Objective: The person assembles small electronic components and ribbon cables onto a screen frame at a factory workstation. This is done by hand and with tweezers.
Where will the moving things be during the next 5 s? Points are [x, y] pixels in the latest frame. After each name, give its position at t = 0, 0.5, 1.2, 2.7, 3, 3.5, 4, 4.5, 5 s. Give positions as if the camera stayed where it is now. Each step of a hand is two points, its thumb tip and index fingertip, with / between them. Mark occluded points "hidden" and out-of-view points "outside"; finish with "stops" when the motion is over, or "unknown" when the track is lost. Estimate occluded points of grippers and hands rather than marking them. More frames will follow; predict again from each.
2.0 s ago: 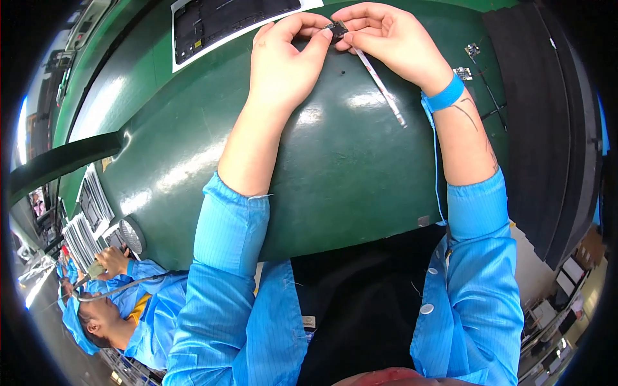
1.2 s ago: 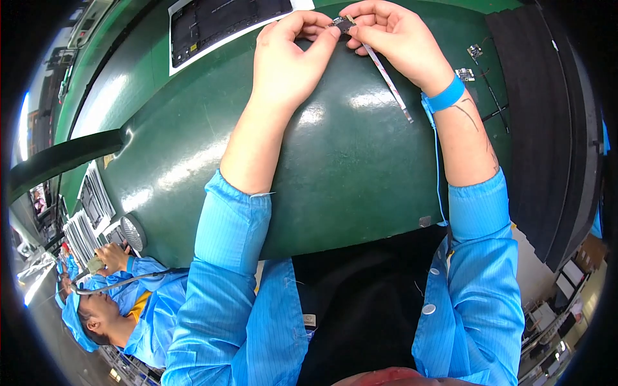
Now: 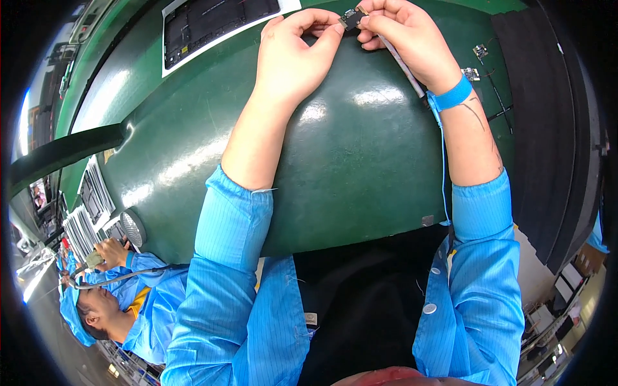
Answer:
small circuit board with ribbon cable: [354, 19] [353, 20] [344, 20] [366, 7] [364, 9] [359, 14] [359, 17] [347, 20] [341, 20]
left hand: [337, 27]/[336, 25] [337, 26]/[336, 29] [321, 21]/[326, 26] [309, 11]/[312, 5] [316, 17]/[315, 9] [343, 27]/[333, 9] [345, 27]/[339, 17] [334, 29]/[334, 23] [327, 29]/[326, 26]
right hand: [362, 20]/[358, 12] [358, 16]/[353, 9] [350, 15]/[342, 10] [372, 0]/outside [371, 1]/outside [369, 9]/[359, 4] [365, 12]/[357, 6] [353, 16]/[346, 11] [348, 15]/[341, 11]

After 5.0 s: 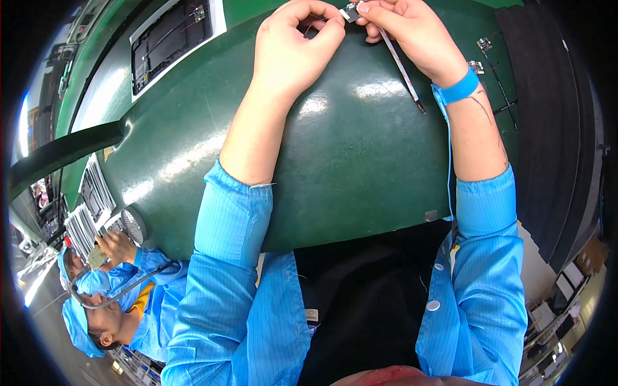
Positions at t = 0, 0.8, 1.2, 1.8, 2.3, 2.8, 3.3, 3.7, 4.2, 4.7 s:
small circuit board with ribbon cable: [352, 13] [356, 13] [367, 8] [376, 5] [370, 5] [377, 3] [380, 2] [378, 5] [410, 13] [403, 15]
left hand: [337, 22]/[337, 18] [339, 20]/[339, 17] [345, 10]/[343, 8] [351, 12]/[352, 10] [341, 10]/[341, 4] [339, 9]/[340, 6] [341, 10]/[342, 9] [340, 13]/[342, 11] [345, 11]/[345, 6] [335, 12]/[340, 11]
right hand: [359, 8]/[352, 4] [366, 9]/[359, 3] [378, 2]/outside [386, 0]/outside outside outside outside outside outside outside

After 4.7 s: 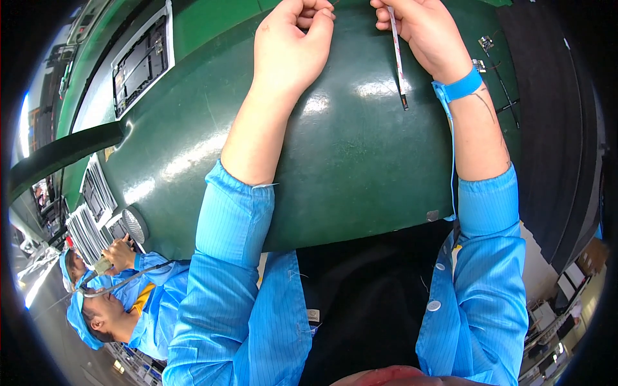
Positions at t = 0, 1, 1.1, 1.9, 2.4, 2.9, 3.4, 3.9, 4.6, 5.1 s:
small circuit board with ribbon cable: [390, 12] [338, 7] [338, 7] [343, 7] [344, 8] [337, 5] [342, 2] [344, 5] [326, 10] [331, 13]
left hand: [323, 12]/[328, 11] [323, 19]/[318, 4] [323, 19]/[318, 5] [325, 15]/[326, 9] [332, 16]/[330, 9] [322, 10]/[321, 9] [322, 8]/[325, 10] [321, 9]/[320, 4] [330, 16]/[329, 17] [337, 15]/[335, 20]
right hand: outside [352, 9]/outside [352, 9]/outside outside outside [352, 4]/[346, 8] outside/[355, 4] outside/[356, 6] [341, 7]/[339, 12] [345, 14]/[339, 16]

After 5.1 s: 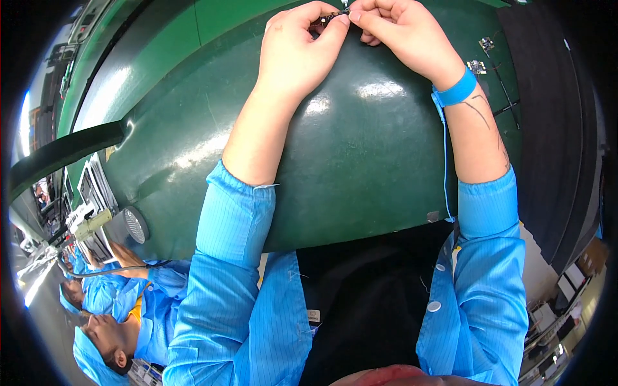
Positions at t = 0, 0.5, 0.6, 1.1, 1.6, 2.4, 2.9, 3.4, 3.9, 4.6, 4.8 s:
small circuit board with ribbon cable: [339, 14] [337, 15] [337, 15] [339, 20] [345, 27] [353, 40] [354, 37] [354, 39] [343, 62] [337, 73] [337, 73]
left hand: [346, 17]/[344, 21] [344, 16]/[342, 21] [344, 16]/[341, 22] [333, 8]/[334, 24] [333, 21]/[337, 31] [343, 39]/[339, 45] [343, 29]/[342, 39] [349, 13]/[349, 18] [339, 14]/[342, 24] [349, 23]/[344, 34] [349, 23]/[343, 35]
right hand: [353, 16]/[347, 18] [353, 20]/[348, 19] [351, 21]/[347, 19] [348, 24]/[343, 25] [354, 24]/[349, 23] [361, 15]/[349, 10] [366, 12]/[353, 10] [362, 19]/[355, 22] [357, 19]/[348, 15] [358, 23]/[351, 24] [358, 24]/[351, 25]

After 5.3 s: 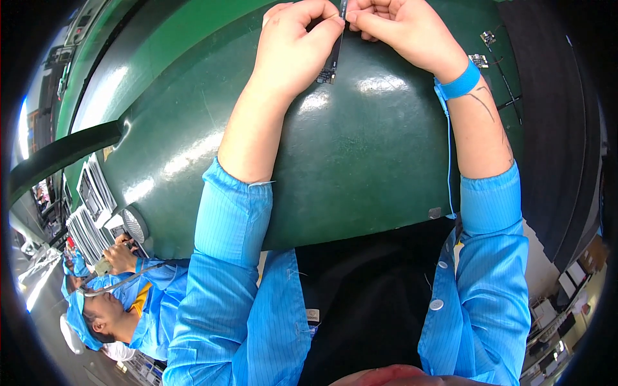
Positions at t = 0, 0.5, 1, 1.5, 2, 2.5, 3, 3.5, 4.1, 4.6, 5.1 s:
small circuit board with ribbon cable: [332, 69] [333, 70] [329, 71] [329, 69] [327, 70] [334, 70] [328, 72] [321, 74] [328, 74] [333, 81] [344, 63]
left hand: [343, 20]/[336, 29] [342, 20]/[337, 29] [341, 22]/[334, 31] [340, 26]/[336, 34] [341, 24]/[335, 35] [345, 26]/[337, 36] [343, 26]/[336, 36] [341, 31]/[332, 41] [343, 29]/[335, 38] [349, 32]/[344, 42] [337, 16]/[336, 28]
right hand: [352, 18]/[346, 19] [351, 21]/[347, 22] [353, 23]/[347, 23] [355, 26]/[349, 27] [354, 26]/[346, 26] [359, 27]/[351, 26] [360, 30]/[352, 28] [349, 28]/[345, 28] [352, 30]/[347, 28] [352, 35]/[351, 33] [353, 24]/[347, 23]

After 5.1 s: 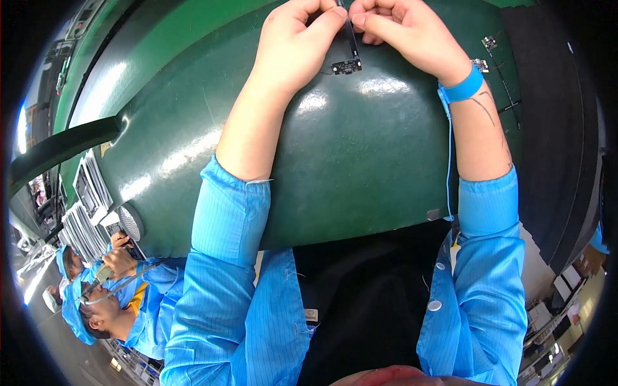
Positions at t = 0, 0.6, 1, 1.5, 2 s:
small circuit board with ribbon cable: [351, 62] [361, 5] outside outside outside
left hand: [347, 15]/[345, 26] [357, 14]/[349, 10] outside [338, 7]/[333, 8] [341, 6]/[336, 8]
right hand: [363, 23]/[357, 22] outside outside outside outside

